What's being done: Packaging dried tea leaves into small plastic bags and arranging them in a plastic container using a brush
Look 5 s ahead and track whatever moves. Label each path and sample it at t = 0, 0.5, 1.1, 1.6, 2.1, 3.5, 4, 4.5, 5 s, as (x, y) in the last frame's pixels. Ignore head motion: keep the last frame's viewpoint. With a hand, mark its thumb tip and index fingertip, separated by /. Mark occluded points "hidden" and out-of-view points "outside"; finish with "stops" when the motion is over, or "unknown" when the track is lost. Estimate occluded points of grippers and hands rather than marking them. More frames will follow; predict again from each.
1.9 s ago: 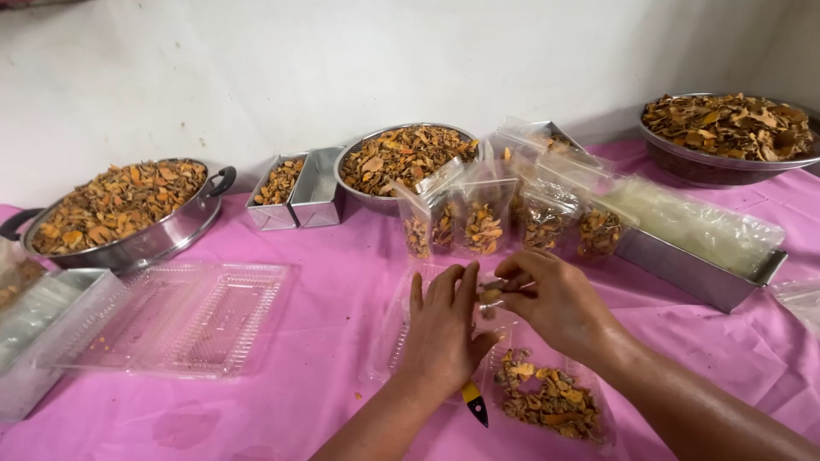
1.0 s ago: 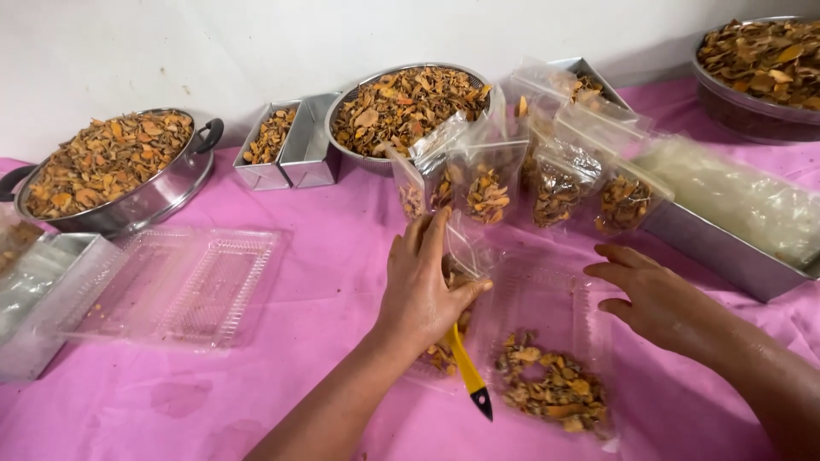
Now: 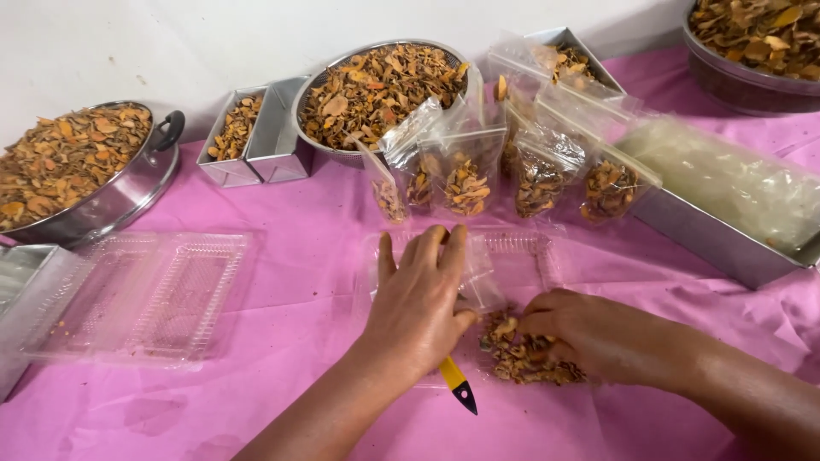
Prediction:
small clear zip bag: (471, 284) (469, 277) (483, 274) (460, 248) (453, 248) (466, 247) (471, 250) (481, 266) (466, 266)
left hand: (477, 321)/(461, 223) (460, 306)/(453, 226) (464, 321)/(470, 231) (503, 279)/(441, 205) (499, 277)/(431, 198) (510, 297)/(434, 194) (506, 302)/(450, 214) (479, 299)/(454, 235) (467, 304)/(440, 222)
right hand: (545, 353)/(521, 343) (514, 320)/(498, 320) (508, 271)/(492, 249) (485, 241)/(464, 228) (507, 232)/(455, 223) (479, 264)/(467, 284) (482, 294)/(477, 289) (518, 297)/(490, 277) (519, 346)/(487, 338)

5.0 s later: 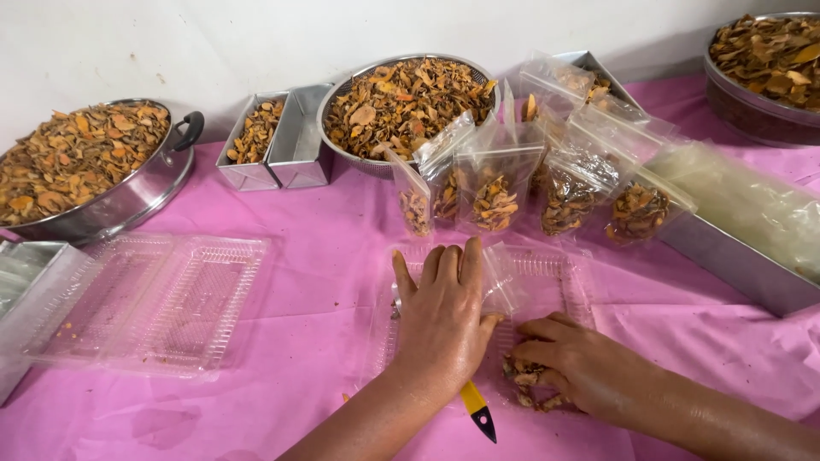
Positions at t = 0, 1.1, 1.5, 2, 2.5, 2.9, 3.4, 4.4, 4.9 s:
small clear zip bag: (497, 284) (511, 272) (502, 270) (509, 290) (531, 303) (518, 307) (511, 296) (494, 277) (496, 272)
left hand: (495, 322)/(473, 239) (510, 323)/(487, 243) (530, 301)/(480, 221) (555, 326)/(505, 225) (540, 333)/(535, 255) (540, 348)/(547, 259) (546, 335)/(514, 226) (485, 309)/(474, 225) (503, 305)/(478, 225)
right hand: (543, 367)/(510, 357) (518, 268)/(520, 253) (525, 245)/(502, 230) (542, 331)/(529, 337) (554, 324)/(570, 345) (544, 323)/(502, 324) (530, 309)/(502, 317) (552, 319)/(535, 310) (508, 272)/(499, 254)

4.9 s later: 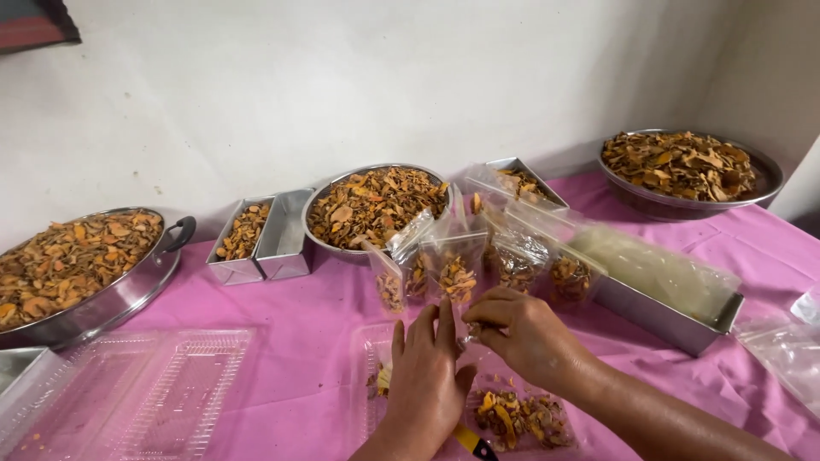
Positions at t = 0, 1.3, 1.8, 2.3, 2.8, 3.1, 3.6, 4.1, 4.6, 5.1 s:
small clear zip bag: (464, 339) (387, 293) (428, 317) (454, 339) (457, 338) (458, 336) (460, 339) (462, 333) (460, 340) (480, 347)
yellow-handled brush: (463, 435) (427, 409) outside stops
left hand: (474, 370)/(444, 299) (428, 304)/(344, 243) (454, 349)/(406, 270) (471, 371)/(437, 287) (470, 369)/(440, 290) (446, 359)/(436, 293) (476, 370)/(442, 293) (485, 361)/(434, 285) (492, 353)/(425, 276) (500, 374)/(459, 287)
right hand: (473, 338)/(464, 323) (447, 457)/(440, 436) (514, 418)/(482, 413) (533, 428)/(511, 425) (527, 436)/(485, 409) (513, 418)/(494, 409) (484, 333)/(466, 317) (466, 329)/(450, 309) (480, 374)/(455, 355) (486, 366)/(488, 384)

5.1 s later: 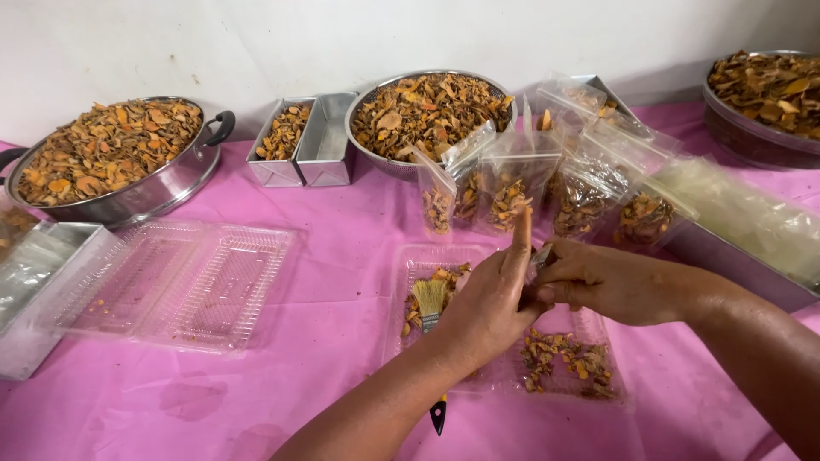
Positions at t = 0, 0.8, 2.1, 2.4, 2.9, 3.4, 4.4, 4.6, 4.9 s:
small clear zip bag: (534, 275) (502, 264) (510, 246) (508, 236) (495, 243) (505, 258) (482, 232) (487, 232) (493, 244)
left hand: (550, 305)/(523, 209) (510, 292)/(489, 207) (550, 283)/(500, 205) (547, 270)/(498, 189) (504, 261)/(489, 187) (505, 281)/(491, 201) (520, 252)/(455, 169) (522, 256)/(462, 173) (523, 269)/(476, 181)
right hand: (538, 295)/(535, 314) (610, 366)/(560, 370) (522, 218)/(517, 202) (577, 206)/(554, 183) (538, 353)/(518, 353) (555, 276)/(546, 259) (565, 323)/(544, 282) (563, 387)/(530, 371) (536, 385)/(511, 365)

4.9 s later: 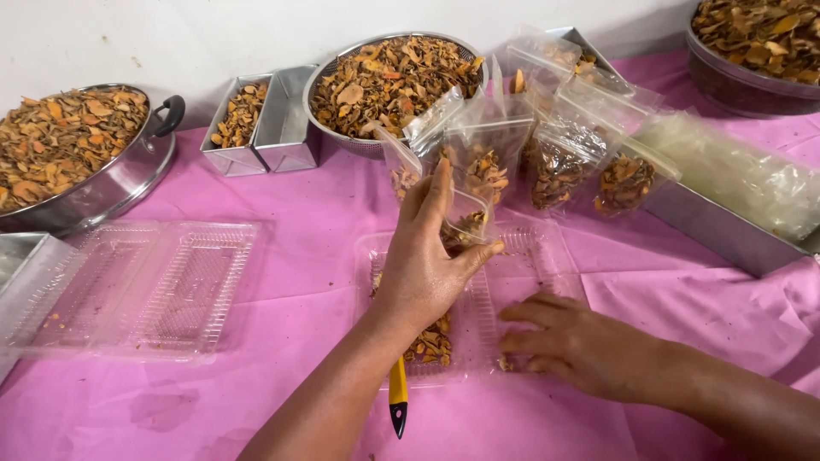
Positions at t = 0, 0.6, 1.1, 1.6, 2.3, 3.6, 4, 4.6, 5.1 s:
small clear zip bag: (465, 225) (474, 232) (476, 234) (479, 239) (475, 235) (496, 241) (486, 236) stops
left hand: (499, 249)/(442, 157) (493, 253)/(454, 162) (491, 259)/(459, 170) (491, 262)/(463, 176) (505, 255)/(457, 160) (536, 276)/(492, 185) (527, 266)/(483, 169) stops
right hand: (521, 365)/(495, 347) (515, 369)/(506, 363) (597, 351)/(606, 371) (596, 323)/(593, 344) (556, 341)/(536, 345) (511, 214)/(492, 192) (555, 344)/(506, 305) (588, 339)/(570, 333) (591, 339)/(574, 332)

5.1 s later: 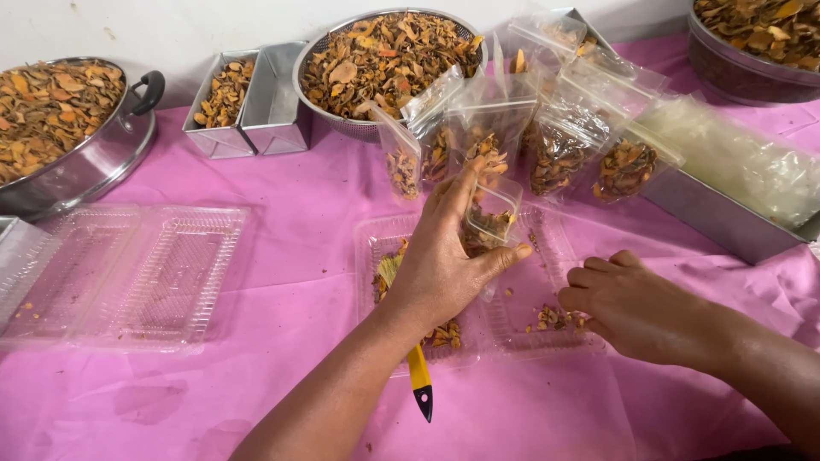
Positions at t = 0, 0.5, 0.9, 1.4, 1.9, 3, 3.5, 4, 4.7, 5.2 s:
small clear zip bag: (489, 223) (490, 223) (488, 222) (485, 218) (483, 219) (482, 217) (483, 221) (488, 228) (493, 222) (503, 241)
left hand: (529, 251)/(485, 154) (529, 252)/(483, 154) (527, 251)/(484, 155) (522, 248)/(471, 154) (521, 248)/(473, 155) (517, 247)/(470, 154) (519, 250)/(471, 154) (517, 253)/(480, 147) (525, 252)/(480, 143) (545, 264)/(526, 178)
right hand: (587, 325)/(570, 318) (573, 300)/(568, 311) (573, 308)/(576, 323) (590, 310)/(579, 331) (556, 329)/(516, 284) (556, 316)/(563, 326) (546, 335)/(533, 330) (588, 333)/(540, 332) (560, 227)/(550, 210) (517, 213)/(487, 211)

